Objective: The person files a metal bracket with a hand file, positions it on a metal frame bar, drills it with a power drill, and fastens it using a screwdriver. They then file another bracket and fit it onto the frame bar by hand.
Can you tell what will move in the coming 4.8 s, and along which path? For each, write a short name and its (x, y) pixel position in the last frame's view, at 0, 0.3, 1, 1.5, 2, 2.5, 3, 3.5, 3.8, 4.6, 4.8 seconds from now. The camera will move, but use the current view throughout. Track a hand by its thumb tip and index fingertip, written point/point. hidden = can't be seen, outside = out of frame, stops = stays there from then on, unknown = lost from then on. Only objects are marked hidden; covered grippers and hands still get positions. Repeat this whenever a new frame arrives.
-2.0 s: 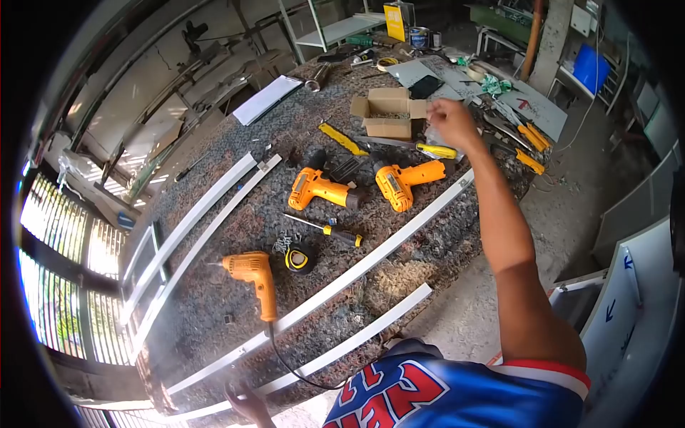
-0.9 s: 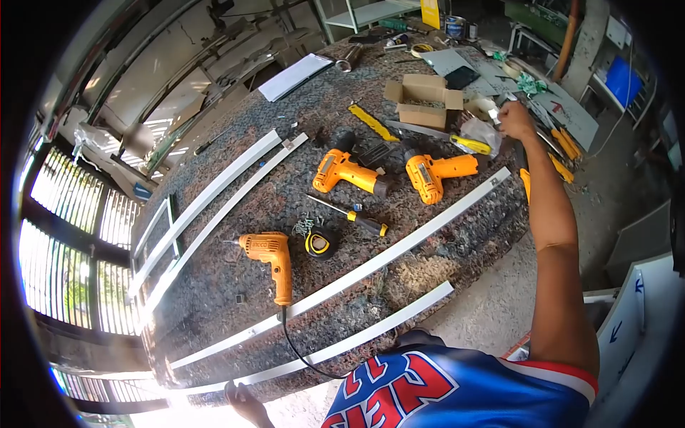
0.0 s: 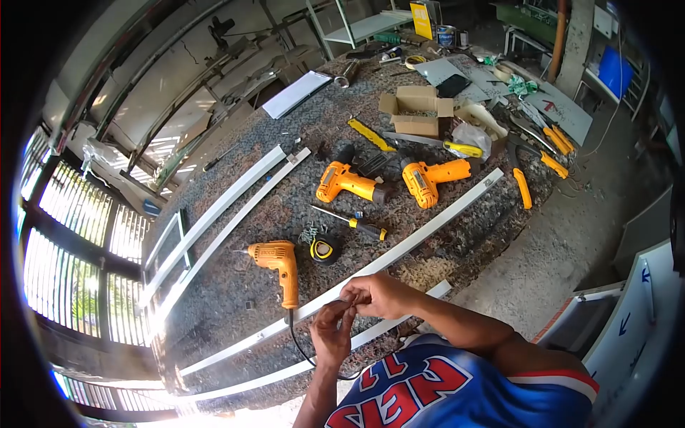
small metal angle bracket: (350, 301) (374, 314) (300, 339) (272, 326) (280, 324) (277, 325) (286, 330) (276, 334) (270, 336) (284, 334) (275, 332)
flat hand file with yellow handle: (436, 143) (436, 143) (430, 142) (387, 243) (316, 320) (308, 326) (303, 327) (295, 320) (305, 335) (292, 325) (293, 316)
left hand: (355, 312)/(351, 306) (364, 326)/(361, 323) (299, 341)/(303, 345) (271, 329)/(280, 332) (286, 325)/(296, 324) (285, 329)/(289, 330) (296, 337)/(298, 333) (315, 340)/(315, 335) (277, 336)/(284, 334) (285, 338)/(295, 337) (272, 337)/(281, 334)
right hand: (357, 310)/(348, 298) (382, 311)/(372, 301) (438, 142)/(439, 144) (392, 258)/(381, 237) (348, 336)/(326, 323) (342, 342)/(319, 329) (337, 341)/(316, 328) (326, 333)/(304, 319) (341, 349)/(317, 337) (327, 341)/(307, 328) (324, 333)/(304, 319)

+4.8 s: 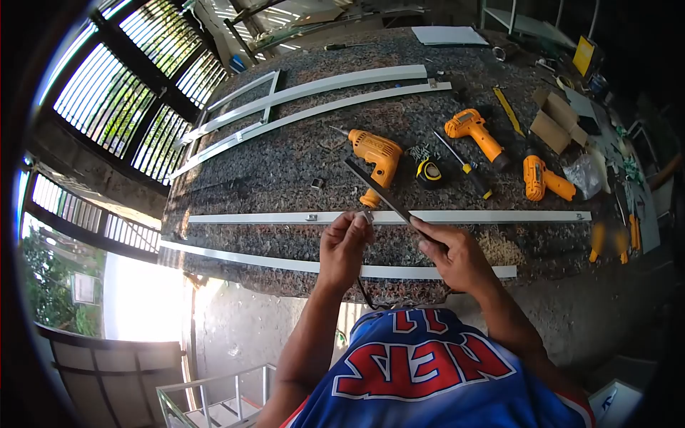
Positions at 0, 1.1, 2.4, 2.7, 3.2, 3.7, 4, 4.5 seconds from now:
small metal angle bracket: (366, 216) (383, 224) (302, 201) (378, 227) (249, 208) (361, 223) (285, 199) (342, 206)
flat hand file with yellow handle: (400, 210) (378, 212) (413, 244) (372, 207) (415, 263) (366, 200) (399, 253) (384, 252)
left hand: (360, 220)/(369, 222) (380, 226)/(390, 232) (292, 213)/(301, 204) (371, 232)/(384, 228) (241, 217)/(251, 207) (353, 230)/(363, 229) (274, 204)/(284, 202) (340, 208)/(350, 210)
right hand: (421, 244)/(412, 218) (400, 247)/(390, 221) (432, 277)/(423, 256) (395, 247)/(388, 219) (434, 289)/(423, 271) (387, 233)/(375, 206) (415, 276)/(408, 249) (412, 272)/(390, 251)

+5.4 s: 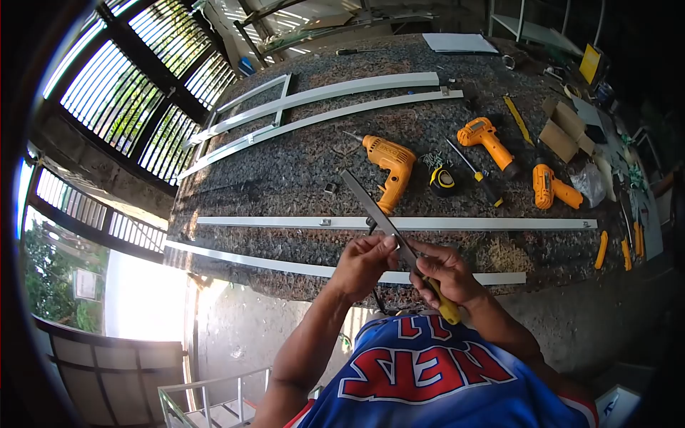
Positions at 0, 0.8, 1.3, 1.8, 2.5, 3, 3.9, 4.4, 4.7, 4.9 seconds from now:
small metal angle bracket: (393, 242) (320, 201) (350, 214) (351, 211) (342, 206) (335, 201) (313, 277) (300, 308) (290, 311) hidden
flat hand file with yellow handle: (399, 244) (417, 267) (403, 253) (391, 243) (396, 241) (398, 239) (463, 174) (406, 130) stops
left hand: (387, 235)/(395, 248) (309, 204)/(320, 200) (348, 216)/(363, 216) (355, 212)/(362, 213) (342, 209)/(356, 202) (335, 206)/(355, 201) (317, 274)/(321, 287) (302, 308)/(314, 320) (285, 314)/(300, 319) (294, 301)/(295, 304)
right hand: (420, 265)/(401, 245) (438, 298)/(423, 275) (420, 286)/(411, 261) (412, 264)/(401, 238) (420, 272)/(406, 250) (423, 265)/(410, 247) (464, 188)/(466, 169) (417, 131)/(410, 115) (438, 142)/(440, 126) (487, 151)/(497, 130)

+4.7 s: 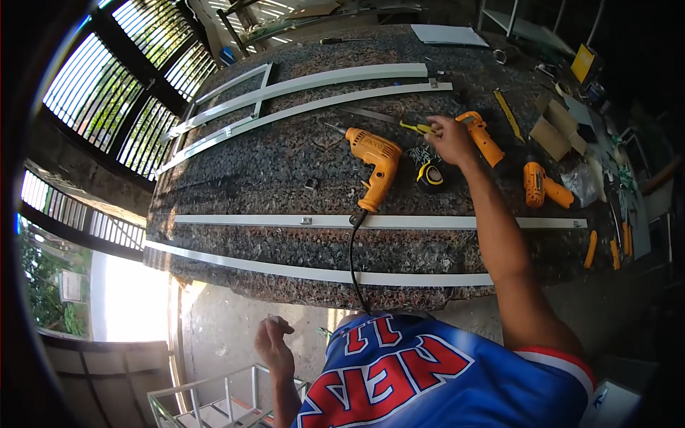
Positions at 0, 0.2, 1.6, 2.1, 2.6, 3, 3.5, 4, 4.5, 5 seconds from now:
small metal angle bracket: (273, 319) hidden (210, 218) (213, 217) (216, 216) (213, 217) (216, 219) stops
small square metal tube offcut: (311, 184) (311, 184) (311, 184) (311, 184) (278, 187) (210, 219) (213, 222) (214, 224) (216, 221) (218, 218)
orange corded power drill: (379, 155) (379, 155) (355, 151) (359, 154) (363, 153) (358, 153) (358, 152) (354, 152) (354, 151) (358, 148)
left hand: (267, 322)/(283, 325) (276, 307)/(277, 309) (212, 223)/(213, 218) (236, 209)/(237, 192) (269, 193)/(276, 181) (211, 223)/(212, 210) (213, 226)/(216, 212) (217, 223)/(217, 211) (220, 222)/(218, 212) (214, 223)/(215, 217)
right hand: (427, 137)/(429, 119) (477, 147)/(488, 125) (363, 182)/(389, 164) (364, 183)/(397, 163) (368, 183)/(396, 165) (364, 182)/(391, 166) (365, 181)/(392, 166) (362, 182)/(387, 167) (362, 182)/(388, 167) (378, 160)/(386, 168)

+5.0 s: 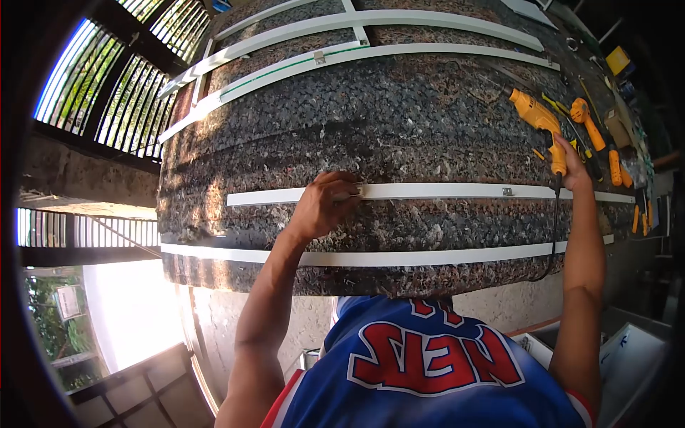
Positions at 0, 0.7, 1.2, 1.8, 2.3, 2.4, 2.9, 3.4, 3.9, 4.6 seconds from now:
orange corded power drill: (541, 118) (604, 129) (592, 93) (481, 123) (406, 146) (399, 148) (371, 164) (372, 165) (361, 160) (359, 166)
right hand: (556, 135)/(549, 140) (620, 183)/(609, 153) (598, 170)/(581, 118) (534, 189)/(512, 75) (454, 183)/(376, 105) (446, 180)/(374, 105) (417, 191)/(354, 124) (418, 187)/(359, 132) (423, 177)/(374, 139) (429, 189)/(383, 154)

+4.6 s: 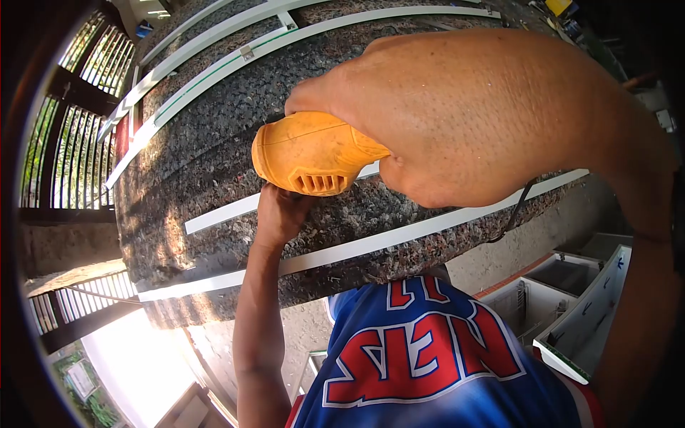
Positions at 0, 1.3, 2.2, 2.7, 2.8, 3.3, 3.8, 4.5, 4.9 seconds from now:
orange corded power drill: (310, 152) outside (453, 83) stops
black and yellow screwdriver: hidden hidden (579, 97) (579, 97) (567, 76) (562, 89) (539, 78) (610, 90) (600, 99)
left hand: (317, 192)/(313, 174) (317, 194)/(314, 186) (323, 193)/(326, 184) (325, 192)/(326, 184) (325, 194)/(323, 187) stops
right hand: (405, 157)/(335, 129) (516, 13)/(500, 10) (515, 78)/(514, 74) (518, 66)/(515, 64) (531, 62)/(528, 61) (539, 71)/(537, 76) (524, 76)/(525, 75) (578, 73)/(570, 66) (565, 63)/(556, 56)

